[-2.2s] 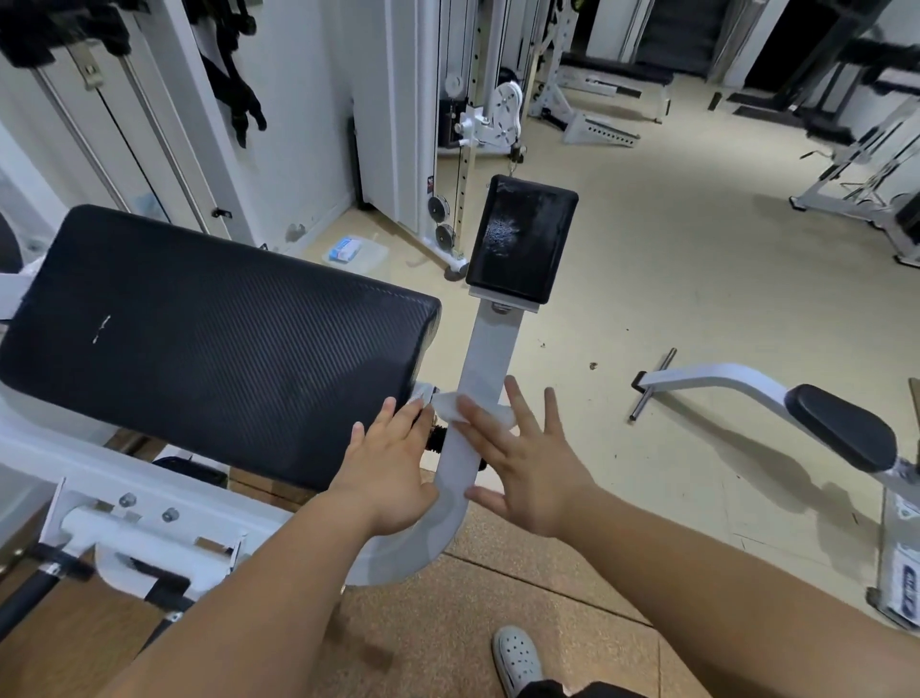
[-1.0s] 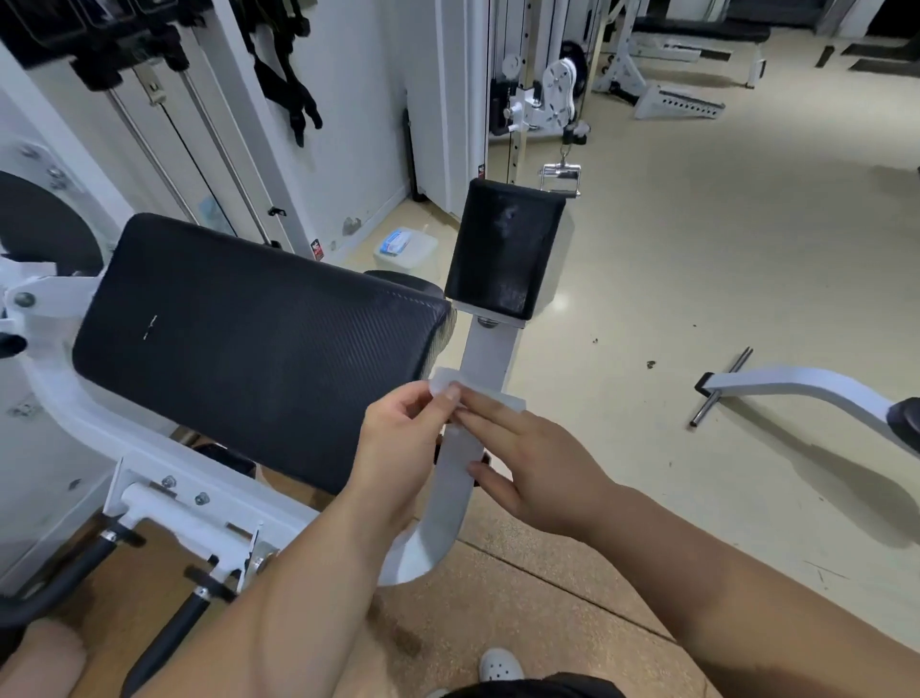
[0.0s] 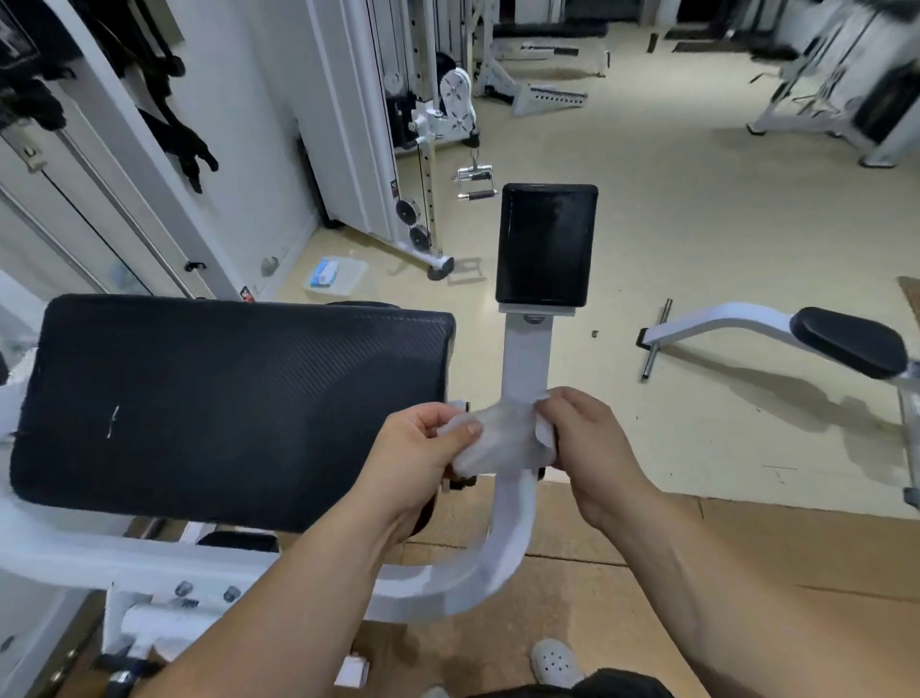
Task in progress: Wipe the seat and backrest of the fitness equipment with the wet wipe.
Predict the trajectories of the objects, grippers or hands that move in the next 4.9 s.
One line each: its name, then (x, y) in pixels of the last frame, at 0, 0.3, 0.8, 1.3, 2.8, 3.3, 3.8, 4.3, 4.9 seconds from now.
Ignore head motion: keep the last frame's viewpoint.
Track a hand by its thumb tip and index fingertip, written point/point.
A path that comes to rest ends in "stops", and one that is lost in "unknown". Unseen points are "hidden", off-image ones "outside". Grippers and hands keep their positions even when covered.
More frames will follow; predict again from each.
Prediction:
white wet wipe: (500, 438) (507, 463) (527, 425) (484, 407) (514, 345) (513, 370) (513, 376) (546, 354) (560, 340)
left hand: (476, 424)/(480, 435) (472, 418)/(462, 447) (530, 409)/(537, 395) (493, 383)/(484, 373) (460, 453)/(469, 438) (461, 453)/(469, 434) (464, 450)/(468, 433) (506, 407)/(488, 365) (563, 368)/(529, 353)
right hand: (541, 410)/(538, 427) (544, 423)/(551, 454) (554, 408)/(562, 396) (499, 484)/(489, 415) (500, 416)/(517, 338) (493, 447)/(515, 374) (509, 477)/(509, 387) (500, 448)/(528, 359) (514, 413)/(546, 338)

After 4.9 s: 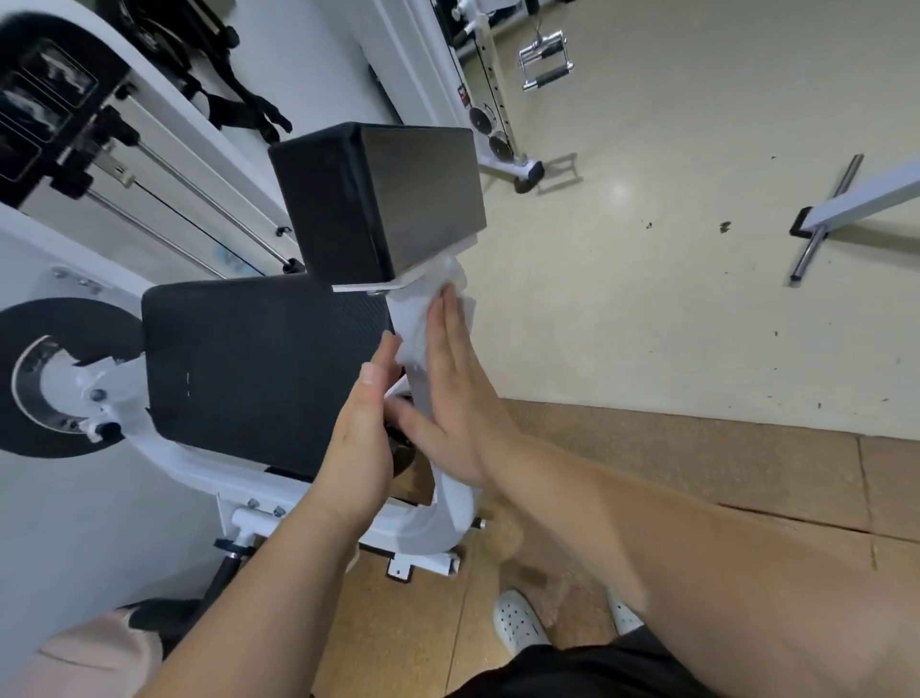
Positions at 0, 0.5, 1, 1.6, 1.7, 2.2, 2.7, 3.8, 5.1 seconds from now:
white wet wipe: (451, 302) (456, 302) (474, 377) (434, 386) (429, 385) (459, 443) (479, 522) (466, 524) (455, 458)
left hand: (373, 356)/(399, 326) (384, 359)/(417, 335) (401, 383)/(411, 345) (377, 472)/(377, 404) (376, 483)/(371, 410) (381, 487)/(368, 413) (408, 522)/(436, 453) (391, 527)/(431, 468) (336, 557)/(360, 508)
right hand: (383, 393)/(439, 301) (397, 377)/(451, 297) (406, 437)/(470, 370) (389, 458)/(424, 388) (401, 462)/(425, 389) (393, 474)/(471, 426) (423, 536)/(453, 508) (390, 543)/(464, 509) (423, 537)/(460, 474)

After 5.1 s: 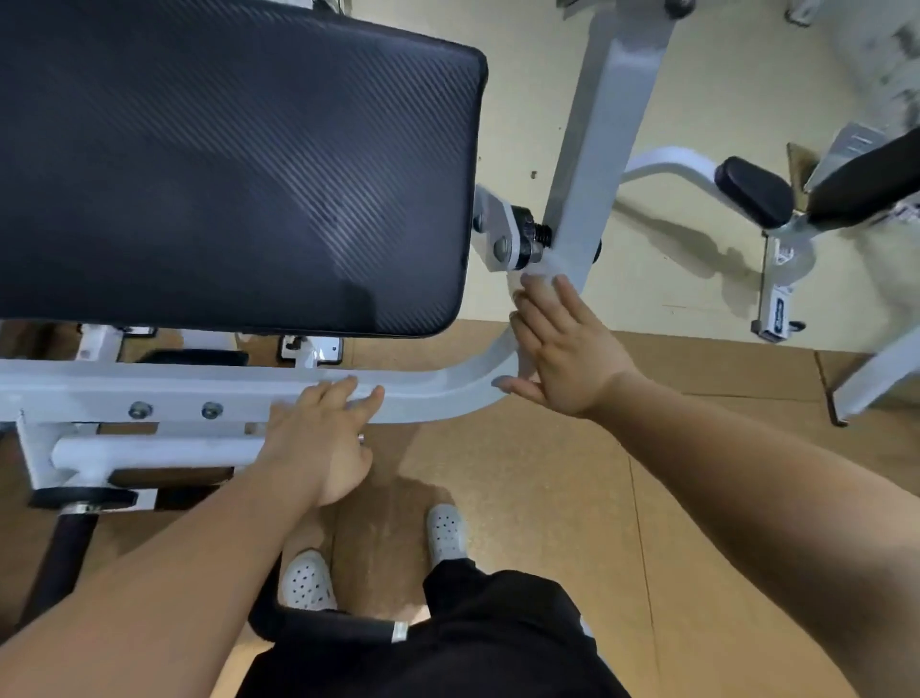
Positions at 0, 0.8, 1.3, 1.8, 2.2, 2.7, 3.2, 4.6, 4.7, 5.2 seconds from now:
white wet wipe: (538, 291) (449, 375) (520, 330) (496, 361) (359, 398) (336, 382) (376, 380) (374, 376) (408, 377) (195, 375)
left hand: (365, 438)/(378, 377) (360, 440)/(380, 376) (361, 439)/(379, 377) (344, 444)/(337, 372) (246, 442)/(258, 363) (224, 452)/(253, 370) (224, 445)/(259, 368) (208, 434)/(258, 371) (198, 440)/(245, 371) (56, 450)/(82, 365)
right hand: (502, 380)/(525, 314) (420, 453)/(429, 374) (490, 417)/(503, 340) (466, 444)/(476, 368) (339, 479)/(350, 409) (262, 426)/(323, 366) (300, 432)/(357, 367) (306, 418)/(358, 367) (332, 398)/(388, 366) (116, 437)/(180, 364)

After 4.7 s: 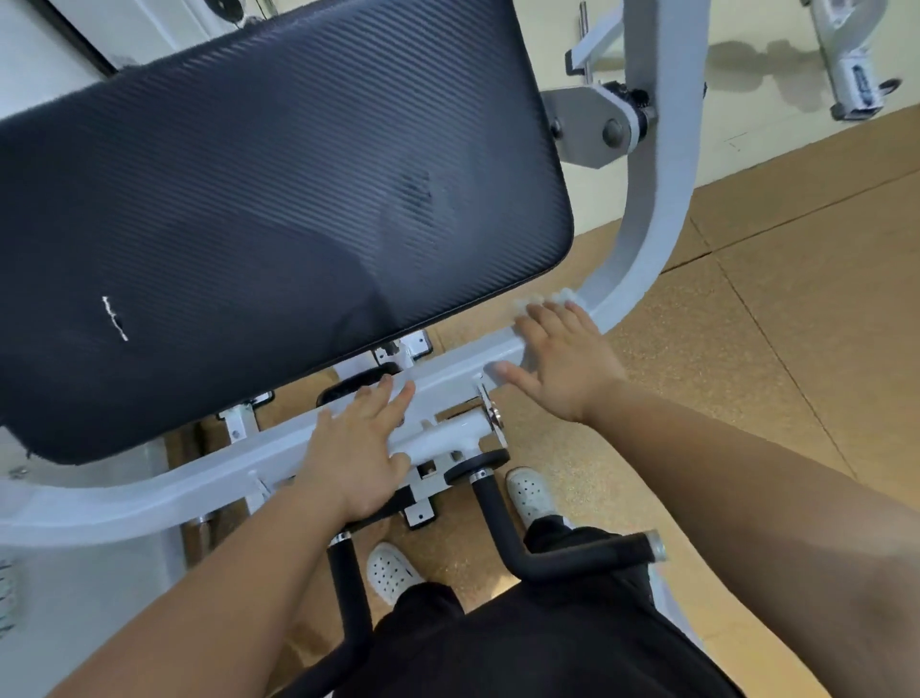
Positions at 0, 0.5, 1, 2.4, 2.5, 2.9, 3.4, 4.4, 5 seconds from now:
white wet wipe: (549, 315) (374, 394) (417, 381) (370, 439) (344, 431) (352, 415) (401, 395) (327, 423) (367, 394)
left hand: (404, 446)/(409, 374) (304, 498)/(283, 426) (297, 498)/(284, 427) (226, 528)/(228, 453) (231, 526)/(230, 452) (247, 529)/(231, 455) (265, 528)/(234, 492) (218, 524)/(224, 456) (201, 539)/(202, 466)
right hand: (496, 363)/(519, 316) (344, 469)/(354, 391) (335, 430)/(407, 373) (286, 440)/(376, 410) (269, 472)/(349, 415) (320, 495)/(345, 414) (326, 437)/(400, 380) (258, 500)/(327, 421) (291, 456)/(363, 376)

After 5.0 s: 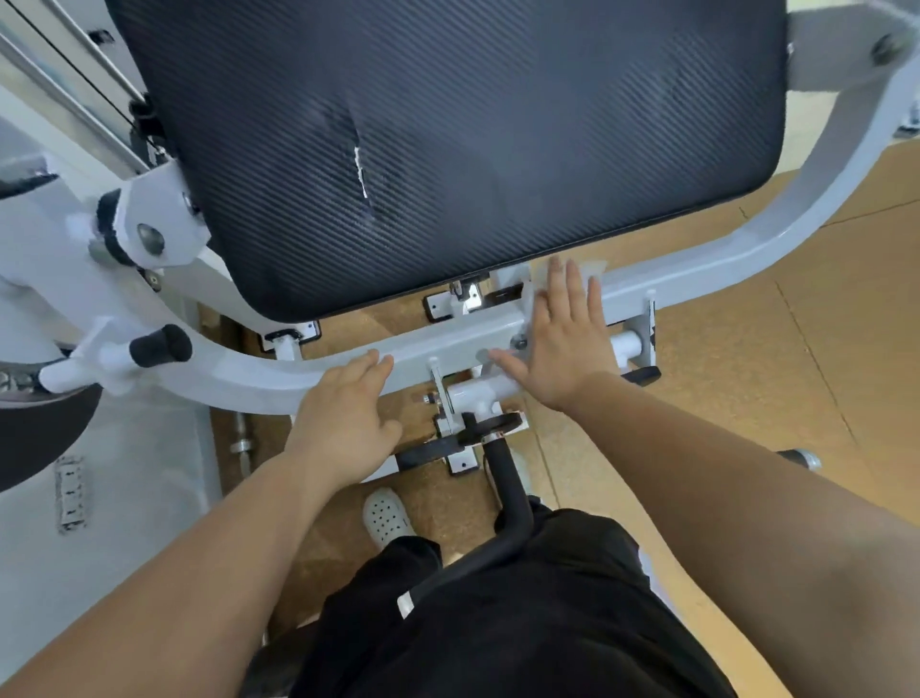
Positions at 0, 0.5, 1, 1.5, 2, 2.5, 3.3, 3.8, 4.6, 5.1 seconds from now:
white wet wipe: (563, 292) (556, 297) (494, 338) (523, 343) (485, 323) (358, 358) (365, 352) (366, 366) (297, 389) (219, 391)
left hand: (393, 414)/(386, 348) (391, 414)/(386, 350) (352, 404)/(381, 350) (354, 390)/(381, 347) (357, 380)/(377, 344) (362, 409)/(331, 334) (409, 381)/(384, 324) (431, 390)/(388, 336) (321, 351)/(268, 375) (288, 351)/(211, 373)
right hand: (489, 342)/(544, 280) (494, 351)/(534, 286) (418, 358)/(487, 324) (459, 317)/(532, 321) (426, 371)/(469, 312) (370, 398)/(341, 343) (429, 360)/(427, 314) (441, 402)/(426, 310) (465, 382)/(424, 313) (451, 388)/(426, 311)

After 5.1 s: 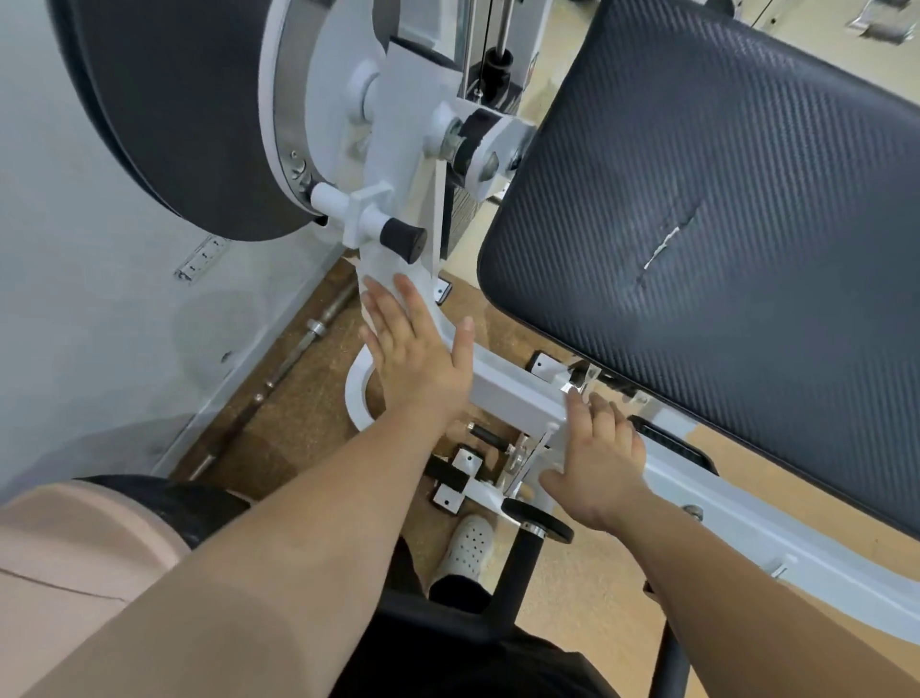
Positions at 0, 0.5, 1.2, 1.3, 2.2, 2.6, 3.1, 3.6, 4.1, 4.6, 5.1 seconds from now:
white wet wipe: (391, 299) (371, 281) (441, 310) (439, 312) (402, 277) (413, 275) (427, 273) (423, 299) (458, 213) (398, 120) (418, 65)
left hand: (463, 318)/(397, 281) (430, 300)/(369, 249) (401, 365)/(443, 302) (395, 351)/(445, 303) (316, 277)/(376, 196) (326, 277)/(377, 196) (339, 279)/(379, 195) (343, 284)/(383, 196) (338, 270)/(359, 195) (259, 101)/(287, 14) (250, 77)/(268, 55)
right hand: (543, 462)/(580, 384) (453, 437)/(479, 340) (416, 390)/(442, 301) (412, 381)/(444, 294) (392, 270)/(397, 247) (345, 203)/(423, 149) (326, 322)/(413, 243) (395, 349)/(419, 270) (470, 243)/(465, 189) (295, 211)/(376, 118) (304, 170)/(381, 50)

